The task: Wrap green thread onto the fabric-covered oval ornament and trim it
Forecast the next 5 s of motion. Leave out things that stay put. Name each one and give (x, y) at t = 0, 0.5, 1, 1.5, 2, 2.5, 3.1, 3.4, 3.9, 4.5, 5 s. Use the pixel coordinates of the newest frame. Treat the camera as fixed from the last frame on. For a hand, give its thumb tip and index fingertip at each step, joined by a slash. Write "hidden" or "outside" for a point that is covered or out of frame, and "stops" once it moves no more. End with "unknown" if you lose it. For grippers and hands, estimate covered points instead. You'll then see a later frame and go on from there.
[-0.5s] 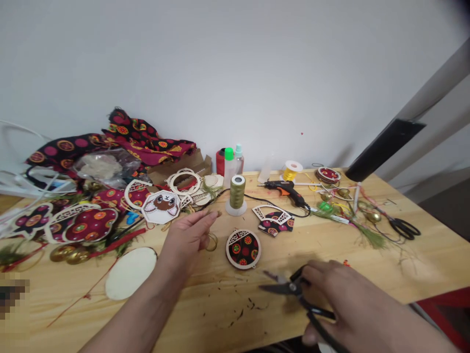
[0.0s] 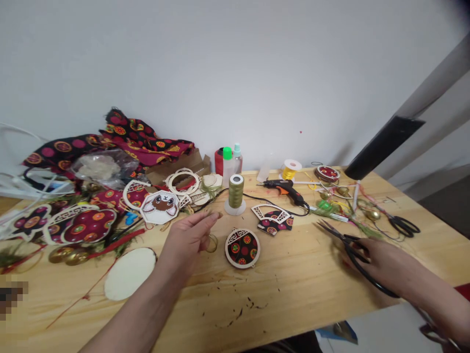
large black scissors: (354, 251) (343, 242) stops
green thread bundle: (213, 233) (216, 237) (220, 237) (222, 235) (223, 230) (226, 230) (203, 220) (204, 222) (225, 233) (234, 226) (230, 223)
left hand: (220, 214)/(220, 218) (225, 218)/(224, 221) (228, 219)/(227, 225) (230, 223)/(230, 226) (222, 216)/(232, 220) (200, 206)/(212, 203) (178, 208)/(202, 195) (173, 208)/(201, 195) (229, 221)/(231, 211) (236, 225)/(237, 228) (229, 220)/(230, 223)
right hand: (347, 247)/(357, 259) (338, 237)/(341, 235) (224, 229)/(221, 210) (227, 226)/(224, 220) (236, 213)/(237, 219) (249, 197)/(251, 205) (220, 246)/(204, 217) (221, 240)/(222, 246) (239, 217)/(240, 226) (240, 215)/(243, 224) (236, 221)/(233, 221)

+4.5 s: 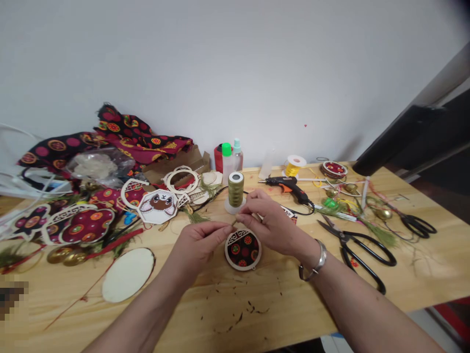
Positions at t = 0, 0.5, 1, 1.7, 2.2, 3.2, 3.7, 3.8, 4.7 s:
green thread bundle: (233, 227) (228, 224) (227, 226) (221, 228) (222, 231) (206, 242) (226, 230) (226, 230) (226, 215)
left hand: (235, 226)/(237, 229) (227, 221)/(229, 223) (227, 223)/(232, 225) (199, 206)/(209, 202) (215, 214)/(220, 207) (186, 207)/(177, 183) (232, 232)/(238, 215) (233, 233)/(239, 214) (223, 220)/(226, 230)
right hand: (239, 216)/(242, 226) (235, 222)/(232, 221) (227, 227)/(225, 220) (243, 204)/(246, 208) (241, 206)/(244, 212) (226, 231)/(227, 231) (228, 226)/(227, 227) (228, 225)/(227, 227) (241, 207)/(238, 209)

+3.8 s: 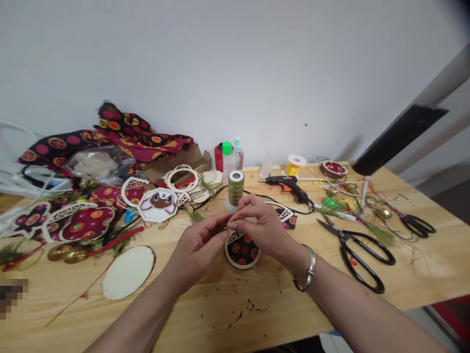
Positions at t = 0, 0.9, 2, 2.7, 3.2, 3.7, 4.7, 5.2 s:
green thread bundle: (226, 228) (226, 214) (210, 234) (208, 228) (207, 232) (204, 240) (225, 216) (227, 217)
left hand: (233, 232)/(239, 212) (223, 219)/(226, 229) (215, 212)/(218, 217) (208, 208)/(210, 210) (207, 206)/(209, 208) (212, 204)/(215, 207) (230, 216)/(235, 213) (231, 218)/(233, 213)
right hand: (229, 224)/(227, 225) (241, 206)/(239, 208) (236, 251)/(235, 256) (232, 236)/(233, 242) (235, 235)/(233, 238) (232, 246)/(237, 248) (232, 216)/(232, 222) (233, 216)/(234, 222)

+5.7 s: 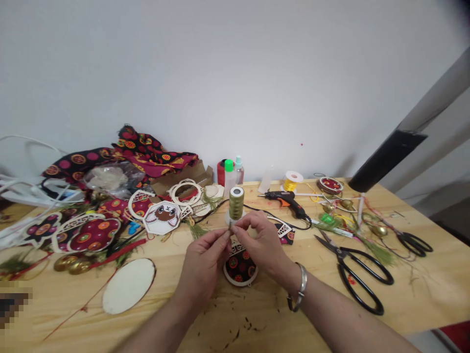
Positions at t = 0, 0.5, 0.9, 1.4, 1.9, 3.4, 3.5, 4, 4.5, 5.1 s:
green thread bundle: (230, 230) (231, 232) (232, 234) (234, 234) (228, 231) (230, 234) (230, 235) (232, 237) (235, 236) (239, 239)
left hand: (232, 232)/(234, 230) (233, 234)/(236, 234) (234, 235)/(236, 242) (236, 234)/(239, 239) (229, 231)/(232, 231) (231, 234)/(232, 239) (232, 235)/(233, 241) (236, 237)/(240, 241) (238, 237)/(242, 238) (240, 241)/(242, 237)
right hand: (235, 227)/(236, 232) (235, 228)/(236, 229) (233, 232)/(228, 224) (237, 220)/(232, 225) (233, 230)/(231, 228) (233, 235)/(229, 229) (232, 237)/(228, 232) (233, 234)/(234, 235) (236, 231)/(238, 234) (236, 232)/(238, 236)

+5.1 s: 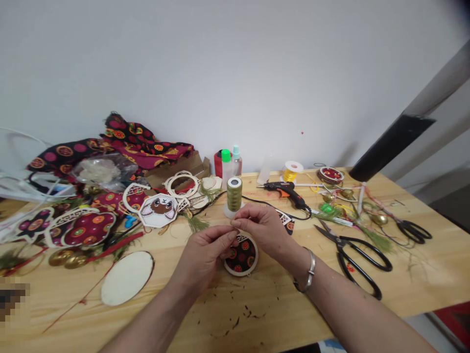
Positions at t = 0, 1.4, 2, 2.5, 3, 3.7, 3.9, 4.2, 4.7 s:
green thread bundle: (236, 230) (235, 232) (233, 228) (225, 222) (217, 225) (198, 237) (193, 236) (184, 241) (222, 245)
left hand: (238, 233)/(240, 229) (238, 236)/(237, 236) (231, 230)/(237, 227) (226, 227)/(229, 222) (222, 228)/(223, 232) (196, 220)/(197, 224) (187, 215)/(189, 216) (182, 219)/(184, 218) (221, 237)/(225, 233)
right hand: (233, 223)/(236, 228) (232, 224)/(232, 230) (233, 220)/(228, 220) (232, 219)/(222, 225) (228, 211)/(226, 214) (253, 117)/(253, 119) (318, 48)/(311, 57) (347, 249)/(325, 228) (232, 227)/(208, 221)

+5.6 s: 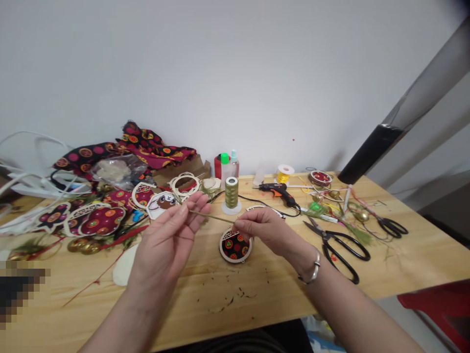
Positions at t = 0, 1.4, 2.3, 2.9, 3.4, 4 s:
green thread bundle: (213, 217) (229, 229) (220, 232) (215, 235) stops
left hand: (189, 205)/(191, 206) (230, 222)/(232, 229) (233, 219)/(234, 220) (228, 216)/(229, 218) (226, 215)/(226, 217) (225, 213)/(225, 217)
right hand: (234, 223)/(233, 233) (235, 229)/(241, 240) (248, 200)/(241, 203) (332, 252)/(329, 244) (335, 250)/(334, 237) (339, 250)/(342, 235)

